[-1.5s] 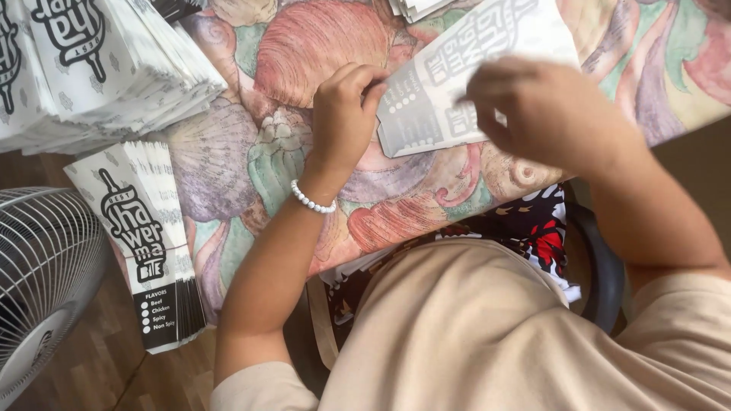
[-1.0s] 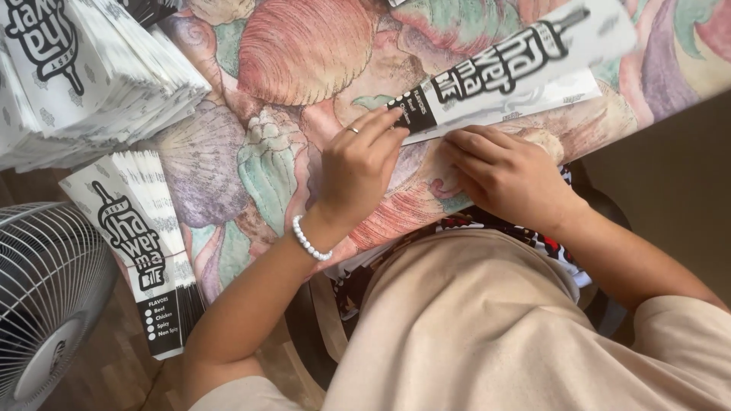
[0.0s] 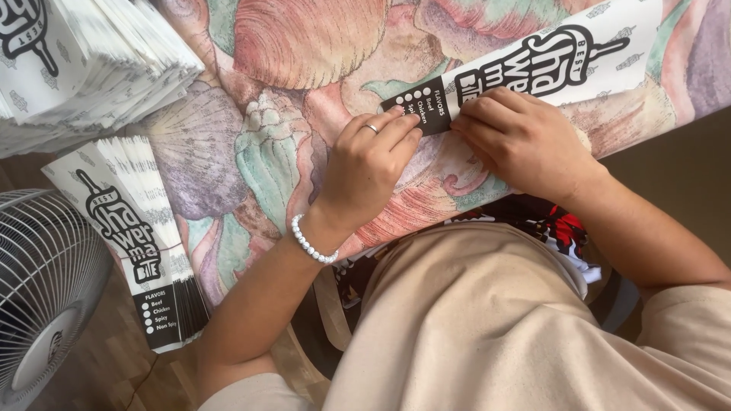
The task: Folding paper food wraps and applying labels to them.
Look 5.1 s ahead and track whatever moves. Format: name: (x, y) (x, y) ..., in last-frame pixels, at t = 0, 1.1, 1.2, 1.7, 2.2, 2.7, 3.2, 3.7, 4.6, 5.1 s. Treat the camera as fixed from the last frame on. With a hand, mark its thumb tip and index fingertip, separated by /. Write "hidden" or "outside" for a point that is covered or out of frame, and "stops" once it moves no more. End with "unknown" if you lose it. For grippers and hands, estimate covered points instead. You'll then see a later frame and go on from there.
printed shawarma paper wrapper: (520, 71) (533, 76) (536, 77) (540, 77) (531, 76) (494, 63) (543, 69) (557, 66) (543, 66) (535, 85)
left hand: (414, 135)/(416, 134) (404, 132)/(416, 127) (405, 132)/(416, 129) (391, 135)/(415, 128) (394, 132)/(418, 126) (404, 134)/(420, 125) (419, 144)/(471, 108) (411, 130)/(444, 118) (402, 130)/(447, 119) (410, 138)/(473, 106)
right hand: (454, 131)/(464, 124) (515, 115)/(501, 108) (514, 116)/(502, 109) (538, 110)/(536, 106) (476, 101)/(461, 80) unknown

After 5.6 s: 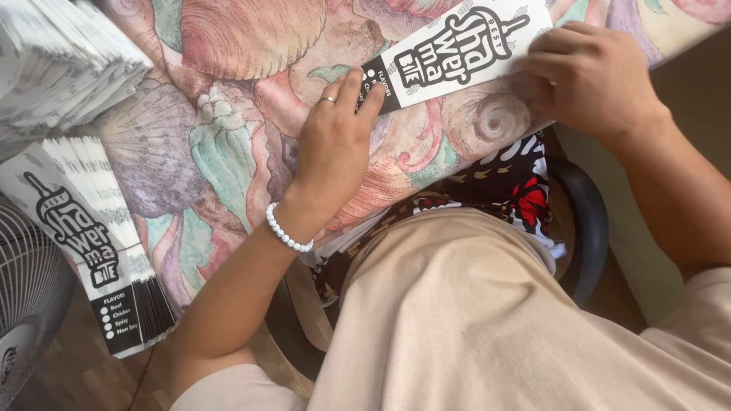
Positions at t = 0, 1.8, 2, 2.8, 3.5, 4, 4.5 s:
printed shawarma paper wrapper: (455, 55) (486, 36) (547, 24) outside stops
left hand: (341, 123)/(378, 84) (432, 23)/(430, 23) (410, 14)/(400, 21) outside outside outside outside
right hand: (535, 63)/(516, 72) (490, 21)/(500, 18) outside/(588, 1) outside unknown

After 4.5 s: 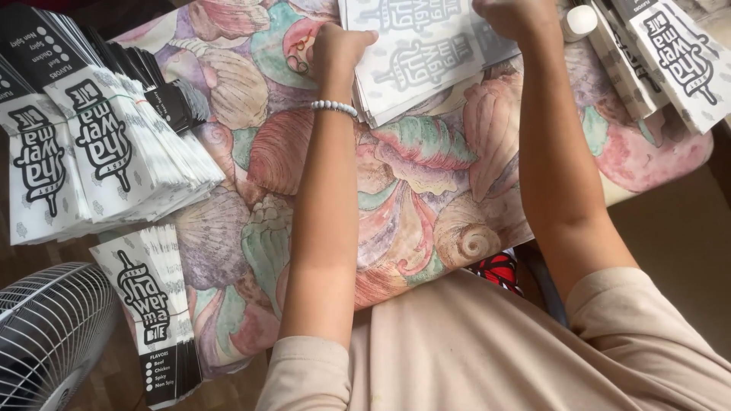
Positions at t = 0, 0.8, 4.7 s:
stack of unfolded white wrapper sheets: (423, 48) (417, 56) (387, 64)
left hand: (374, 33)/(351, 41) (362, 53)/(354, 30) (360, 93)/(351, 90)
right hand: (488, 4)/outside (505, 22)/outside unknown

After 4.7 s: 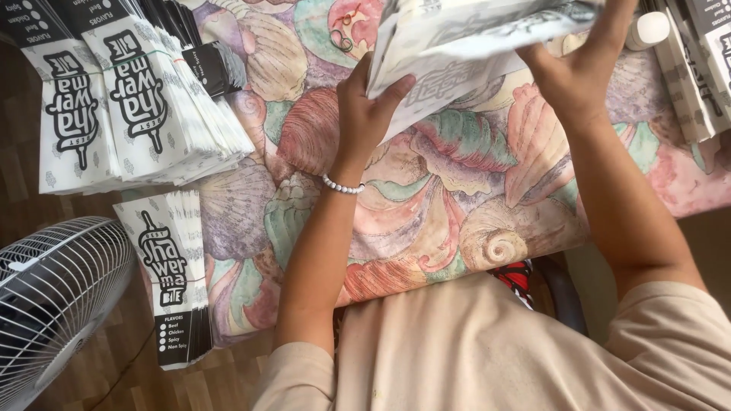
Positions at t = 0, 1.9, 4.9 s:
stack of unfolded white wrapper sheets: (457, 51) (473, 60) (471, 42)
left hand: (412, 79)/(403, 74) (415, 89)/(407, 87) (410, 3)/outside

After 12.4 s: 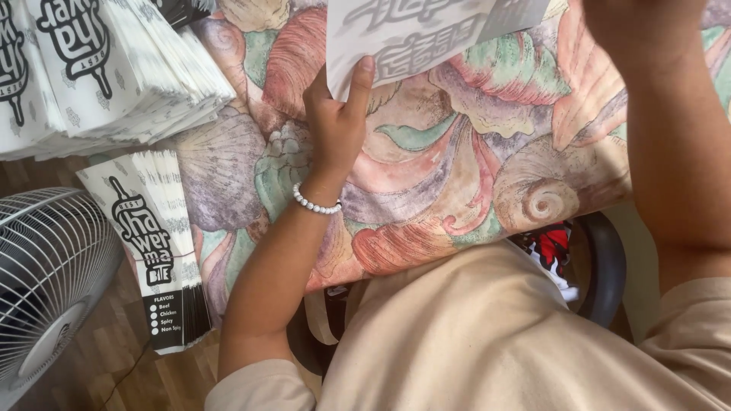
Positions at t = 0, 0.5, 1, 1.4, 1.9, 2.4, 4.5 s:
printed shawarma paper wrapper: (428, 25) (441, 27) (478, 147) (464, 142) (462, 142) (463, 141) (475, 141)
left hand: (367, 66)/(370, 52) (369, 70)/(378, 68) (360, 153)/(298, 97) (374, 77)/(382, 70) (373, 82)/(369, 80) (364, 76)/(372, 79) (396, 114)/(410, 74)

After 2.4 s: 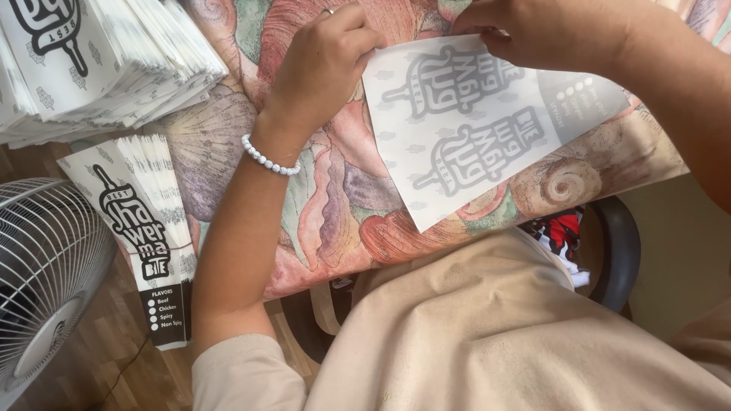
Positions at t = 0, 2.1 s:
left hand: (372, 43)/(381, 46) (407, 86)/(424, 39)
right hand: (482, 32)/(463, 29) (583, 6)/(542, 11)

